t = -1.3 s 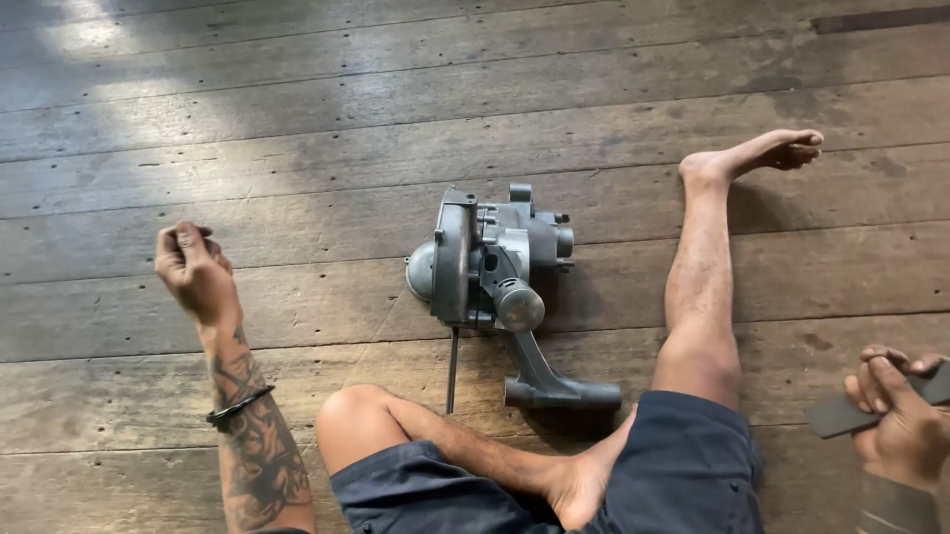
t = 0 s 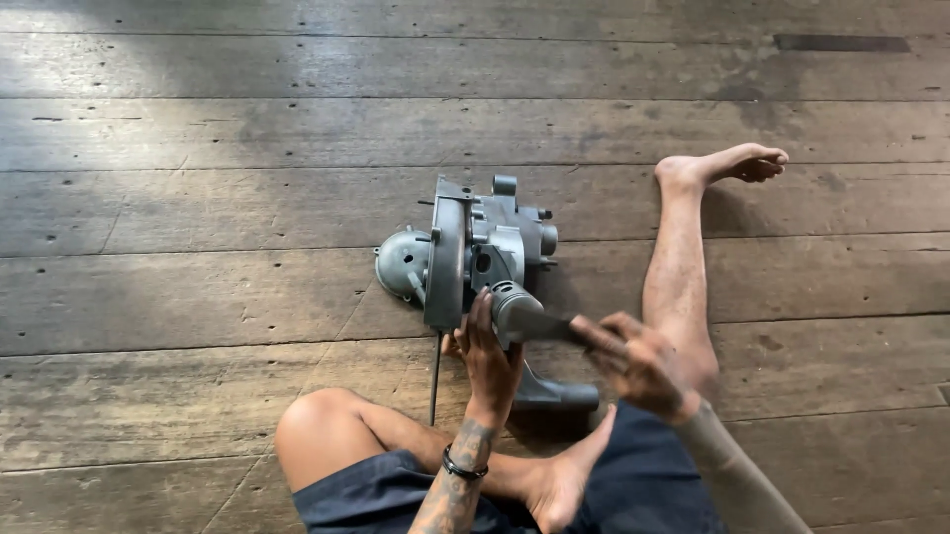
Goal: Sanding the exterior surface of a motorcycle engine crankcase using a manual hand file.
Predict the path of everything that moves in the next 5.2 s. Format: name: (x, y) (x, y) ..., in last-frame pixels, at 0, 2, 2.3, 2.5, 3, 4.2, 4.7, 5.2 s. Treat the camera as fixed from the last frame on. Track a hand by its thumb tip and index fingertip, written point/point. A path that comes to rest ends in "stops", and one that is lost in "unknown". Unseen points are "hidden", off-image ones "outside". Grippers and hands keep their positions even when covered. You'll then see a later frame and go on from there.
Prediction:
dark flat wire brush: (579, 335) hidden (668, 300) (600, 298) (594, 311) (559, 270) (553, 286) (576, 384)
left hand: (522, 325)/(493, 295) (381, 504)/(441, 397) (522, 328)/(484, 281) (544, 312)/(488, 260) (531, 305)/(510, 264) stops

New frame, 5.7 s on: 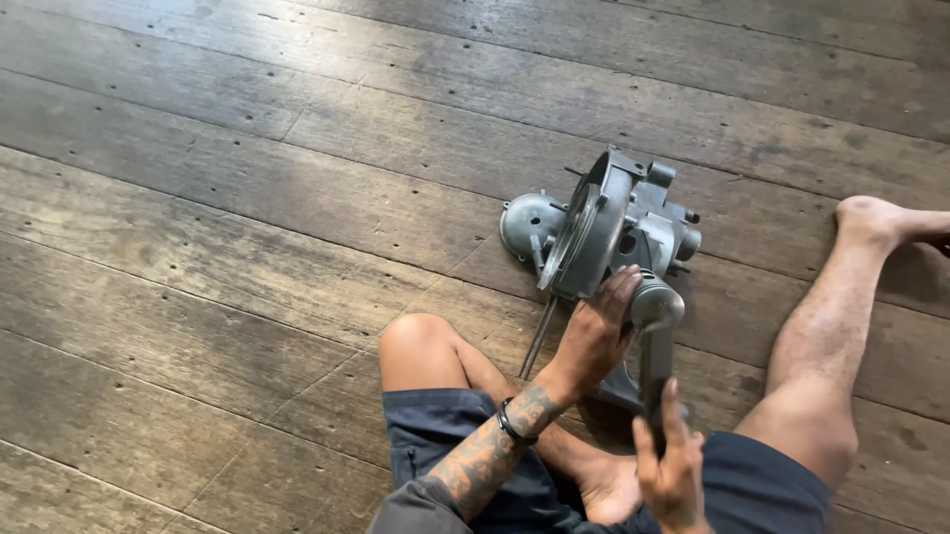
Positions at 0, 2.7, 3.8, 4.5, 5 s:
dark flat wire brush: (656, 383) (756, 321) (874, 338) (675, 349) (662, 401)
left hand: (641, 323)/(639, 276) (657, 300)/(658, 250) (641, 303)/(641, 252) (637, 307)/(637, 258) (650, 308)/(641, 255)
right hand: (639, 431)/(670, 383) (754, 341)/(768, 301) (850, 378)/(851, 329) (662, 379)/(694, 332) (651, 425)/(682, 386)

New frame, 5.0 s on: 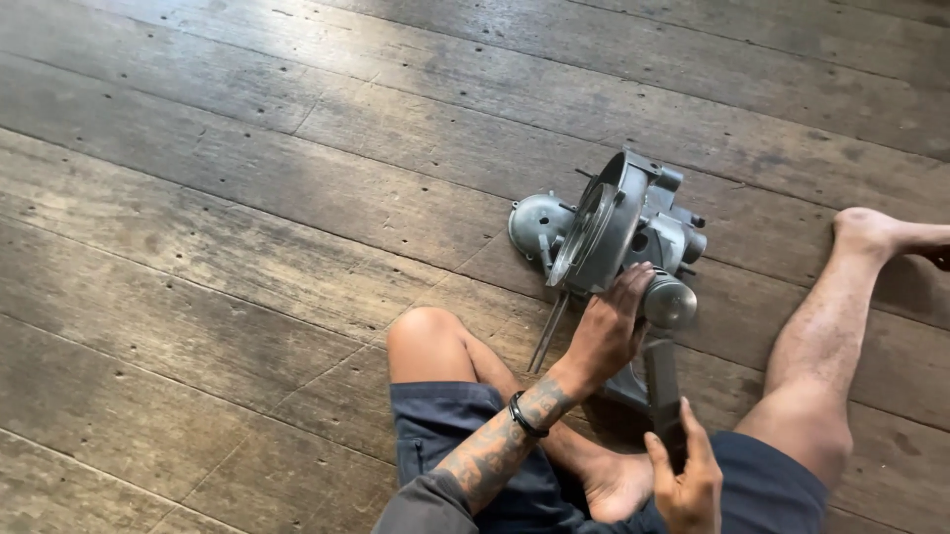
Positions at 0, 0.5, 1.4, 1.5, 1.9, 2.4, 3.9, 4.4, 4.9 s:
dark flat wire brush: (667, 415) (666, 364) (907, 296) outside outside (904, 224) (695, 394) (678, 299) (664, 315)
left hand: (656, 324)/(649, 272) (638, 315)/(640, 266) (631, 324)/(639, 273) stops
right hand: (656, 439)/(686, 400) (645, 384)/(676, 341) (893, 304)/(921, 265) outside outside (873, 239)/(911, 176) (671, 419)/(698, 372) (658, 330)/(687, 282) (652, 348)/(674, 303)

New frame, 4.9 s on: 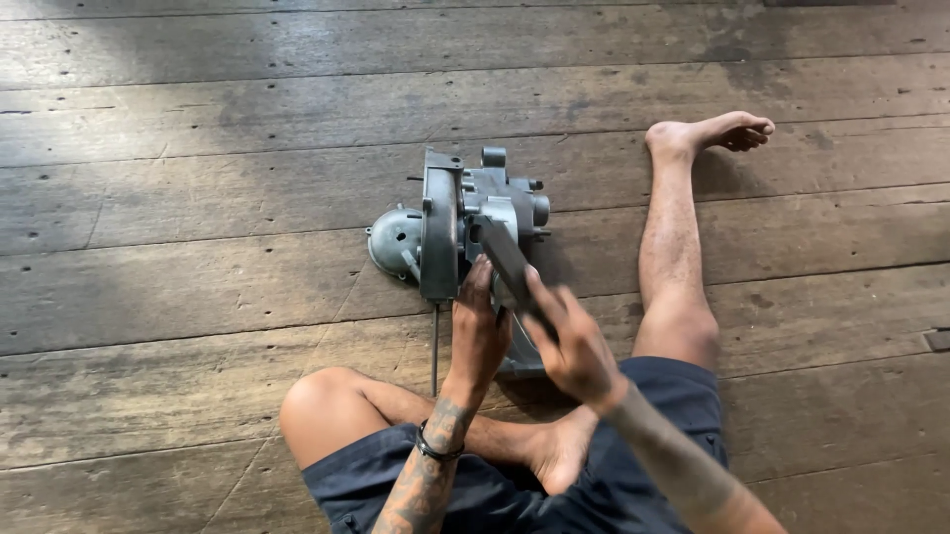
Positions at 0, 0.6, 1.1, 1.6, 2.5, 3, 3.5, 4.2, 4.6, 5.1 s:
dark flat wire brush: (524, 289) (573, 377) (543, 327) (568, 326) (804, 348) (765, 362) (683, 346) (686, 352) (632, 429) (654, 201)
left hand: (511, 302)/(494, 260) (510, 306)/(492, 261) (506, 305)/(488, 259) (503, 305)/(487, 260) (504, 303)/(484, 260) (503, 302)/(484, 256) (507, 294)/(488, 252) (522, 350)/(499, 330) (631, 465)/(626, 437) (654, 224)/(640, 232)
right hand: (527, 323)/(528, 275) (567, 405)/(570, 357) (542, 357)/(546, 307) (560, 356)/(568, 305) (744, 133)/(740, 122) (782, 142)/(749, 137) (683, 355)/(688, 313) (692, 367)/(685, 328) (645, 444)/(631, 400) (671, 199)/(646, 181)

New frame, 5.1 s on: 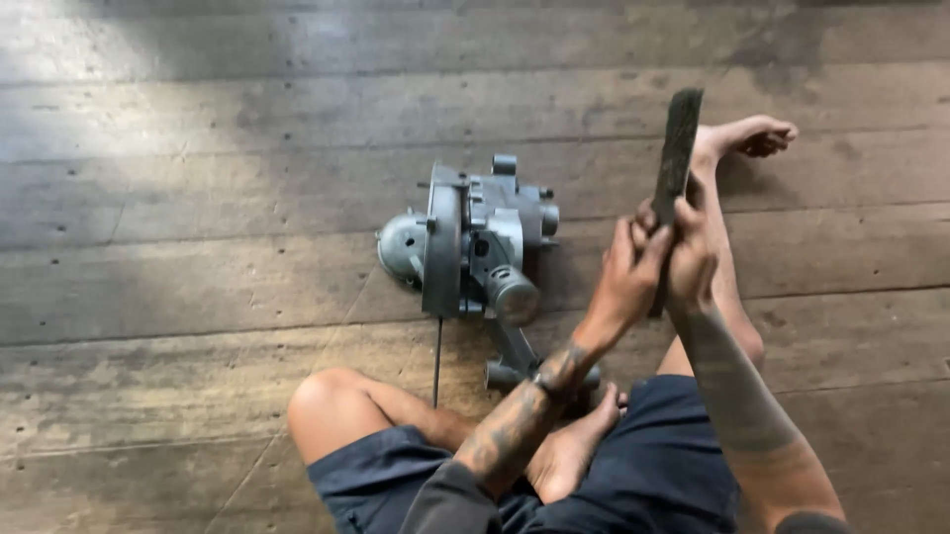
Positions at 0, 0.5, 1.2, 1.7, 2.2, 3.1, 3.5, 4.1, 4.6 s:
dark flat wire brush: (669, 196) (583, 335) (545, 261) (538, 291) (543, 282) (597, 230) (593, 227) (635, 203) (587, 245)
left hand: (668, 221)/(654, 228) (527, 353)/(515, 314) (517, 283)/(482, 252) (511, 286)/(481, 254) (507, 277)/(480, 242) (505, 246)/(480, 218) (506, 249)/(485, 217) (515, 261)/(497, 213) (504, 264)/(481, 212)
right hand: (687, 195)/(662, 175) (581, 354)/(583, 303) (545, 300)/(551, 245) (543, 328)/(546, 279) (547, 323)/(550, 281) (589, 255)/(581, 217) (595, 251)/(574, 209) (625, 228)/(612, 184) (602, 258)/(581, 218)

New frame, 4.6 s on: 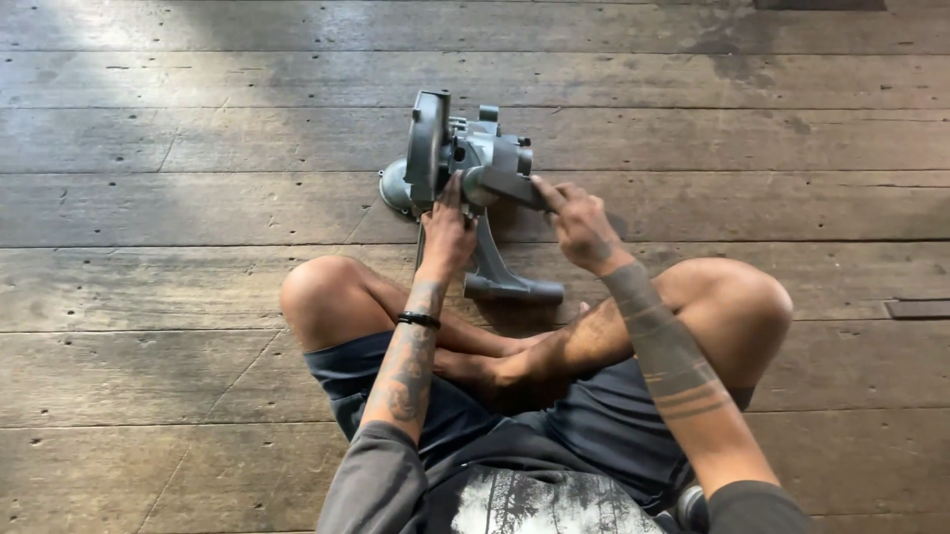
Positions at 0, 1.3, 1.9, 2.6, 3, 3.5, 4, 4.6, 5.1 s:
dark flat wire brush: (543, 199) (547, 158) (563, 154) (557, 190) (518, 198) (539, 261) (529, 271) (521, 225) (509, 163)
left hand: (476, 225)/(458, 173) (473, 214)/(456, 162) (471, 203)/(461, 153) (481, 208)/(459, 158) (504, 227)/(475, 188) (504, 225)/(477, 178) (501, 226)/(474, 180) stops
right hand: (557, 213)/(538, 173) (536, 177)/(525, 136) (551, 175)/(544, 134) (551, 206)/(557, 165) (513, 225)/(514, 184) (530, 284)/(537, 243) (529, 292)/(532, 250) (515, 250)/(518, 206) (505, 197)/(507, 151)

